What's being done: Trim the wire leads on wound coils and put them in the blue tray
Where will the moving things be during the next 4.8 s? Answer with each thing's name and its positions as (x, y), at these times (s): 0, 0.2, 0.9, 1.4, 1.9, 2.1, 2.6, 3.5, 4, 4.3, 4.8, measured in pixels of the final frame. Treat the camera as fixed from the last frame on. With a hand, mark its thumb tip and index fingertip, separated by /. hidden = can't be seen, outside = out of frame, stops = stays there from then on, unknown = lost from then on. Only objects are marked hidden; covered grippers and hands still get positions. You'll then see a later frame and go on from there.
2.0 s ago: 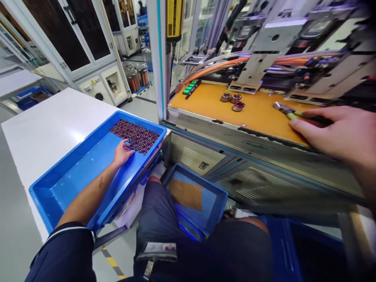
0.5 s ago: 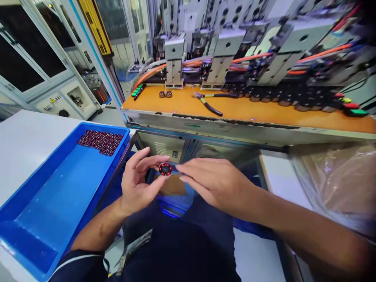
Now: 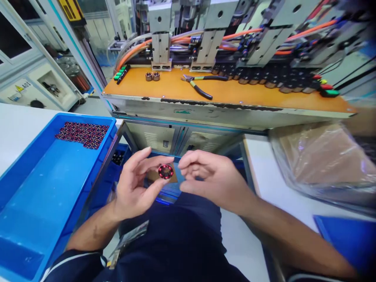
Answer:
round coil wound with red wire: (166, 172) (164, 175) (167, 179) (167, 184) (168, 186) (173, 193) (170, 186) (168, 196) (168, 199) (169, 196) (174, 187)
left hand: (166, 182)/(150, 149) (169, 186)/(149, 152) (165, 191)/(167, 173) (169, 195)/(170, 174) (169, 197)/(172, 179) (172, 202)/(176, 184) (172, 199)/(173, 178) (174, 220)/(176, 189) (169, 219)/(174, 191) (171, 215)/(174, 192) (173, 199)/(175, 182)
right hand: (175, 185)/(179, 173) (167, 177)/(174, 181) (181, 180)/(182, 182) (179, 172)/(186, 183) (179, 181)/(184, 180) (164, 182)/(169, 180) (175, 181)/(178, 187) (180, 197)/(183, 208) (180, 202)/(177, 199) (180, 197)/(179, 200) (184, 188)/(182, 193)

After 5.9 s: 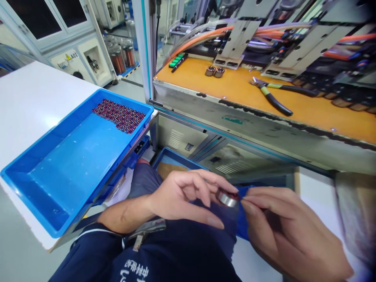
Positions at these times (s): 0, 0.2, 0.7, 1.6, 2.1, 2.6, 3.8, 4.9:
round coil wound with red wire: (228, 197) (227, 208) (225, 192) (232, 205) (222, 186) (220, 180) (229, 182) (206, 172)
left hand: (221, 240)/(208, 205) (220, 217)/(218, 197) (220, 226)/(200, 192) (218, 207)/(215, 185) (228, 216)/(208, 192) (219, 199)/(218, 181) (224, 194)/(238, 179) (202, 182)/(218, 180)
right hand: (245, 202)/(244, 203) (245, 209)/(241, 215) (246, 195)/(241, 197) (250, 207)/(245, 209) (246, 194)/(242, 198) (233, 192)/(234, 204) (239, 193)/(244, 195) (268, 93)/(272, 81)

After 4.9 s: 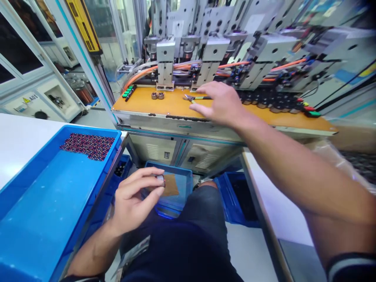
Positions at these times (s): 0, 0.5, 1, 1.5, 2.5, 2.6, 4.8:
cutting pliers with green and black handles: (199, 100) (207, 125) (193, 209) (189, 204) (196, 211) (195, 211) hidden
round coil wound with red wire: (160, 181) (151, 176) (160, 175) (161, 177) (165, 184) (165, 184) (86, 162)
left hand: (161, 190)/(166, 185) (152, 185)/(154, 178) (161, 184)/(164, 176) (162, 186)/(165, 178) (165, 195)/(150, 187) (165, 196)/(150, 189) (88, 158)/(86, 156)
right hand: (189, 112)/(189, 103) (207, 140)/(202, 126) (197, 230)/(184, 192) (192, 223)/(180, 189) (207, 235)/(189, 195) (206, 236)/(188, 196) unknown

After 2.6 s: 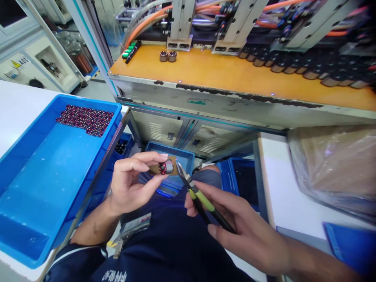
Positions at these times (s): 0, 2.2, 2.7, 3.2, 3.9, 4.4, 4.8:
cutting pliers with green and black handles: (200, 198) hidden hidden (223, 72) (216, 64) (222, 69) (222, 69)
round coil wound with red wire: (166, 167) (83, 138) (86, 139) (80, 134) hidden hidden hidden
round coil wound with copper wire: (163, 56) (163, 56) (163, 56) (163, 56) (157, 55) (150, 146) (156, 177)
left hand: (165, 179)/(147, 172) (85, 134)/(83, 132) (91, 137)/(87, 132) (88, 134)/(82, 126) (160, 52)/(147, 35) (159, 156)/(142, 125) (164, 187)/(143, 153)

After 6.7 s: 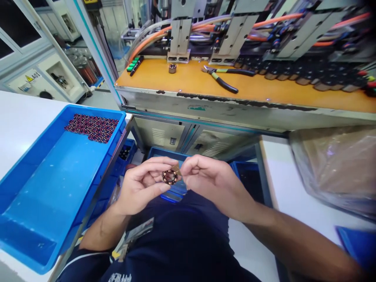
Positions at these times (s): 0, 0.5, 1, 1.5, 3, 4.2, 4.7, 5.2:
round coil wound with copper wire: (170, 177) (175, 185) (176, 190) (177, 193) (183, 190) (189, 181) (191, 192) (194, 199)
left hand: (171, 190)/(172, 169) (179, 200)/(180, 175) (180, 205)/(180, 179) (180, 208)/(181, 184) (193, 212)/(194, 180) (179, 202)/(181, 182) (180, 205)/(186, 189) (175, 195)/(189, 191)
right hand: (179, 180)/(185, 182) (194, 188)/(200, 195) (177, 175)/(189, 182) (184, 184)/(190, 198) (200, 188)/(196, 189) (194, 183)/(193, 186) (194, 191)/(195, 197) (198, 192)/(195, 198)

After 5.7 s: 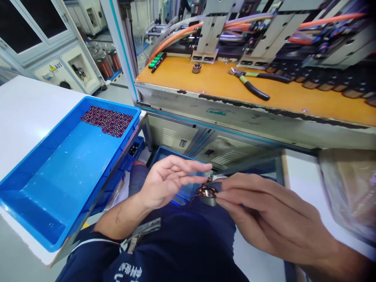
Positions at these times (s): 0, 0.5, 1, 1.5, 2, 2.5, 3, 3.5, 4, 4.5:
round coil wound with copper wire: (207, 195) (209, 188) (215, 187) (205, 180) (205, 181) (207, 182) (218, 174) (213, 181) (211, 177) (200, 174)
left hand: (181, 185)/(187, 176) (197, 174)/(205, 177) (209, 186)/(214, 184) (192, 188)/(199, 178) (203, 194)/(196, 174) (200, 188)/(204, 179) (217, 200)/(220, 166) (211, 193)/(221, 176) (210, 188)/(219, 178) (201, 184)/(205, 175)
right hand: (221, 195)/(219, 199) (225, 195)/(222, 198) (235, 200)/(228, 202) (228, 180)/(231, 190) (220, 183)/(222, 194) (206, 194)/(199, 182) (223, 182)/(220, 181) (226, 188)/(231, 194) (229, 188)/(230, 201) (262, 185)/(260, 200)

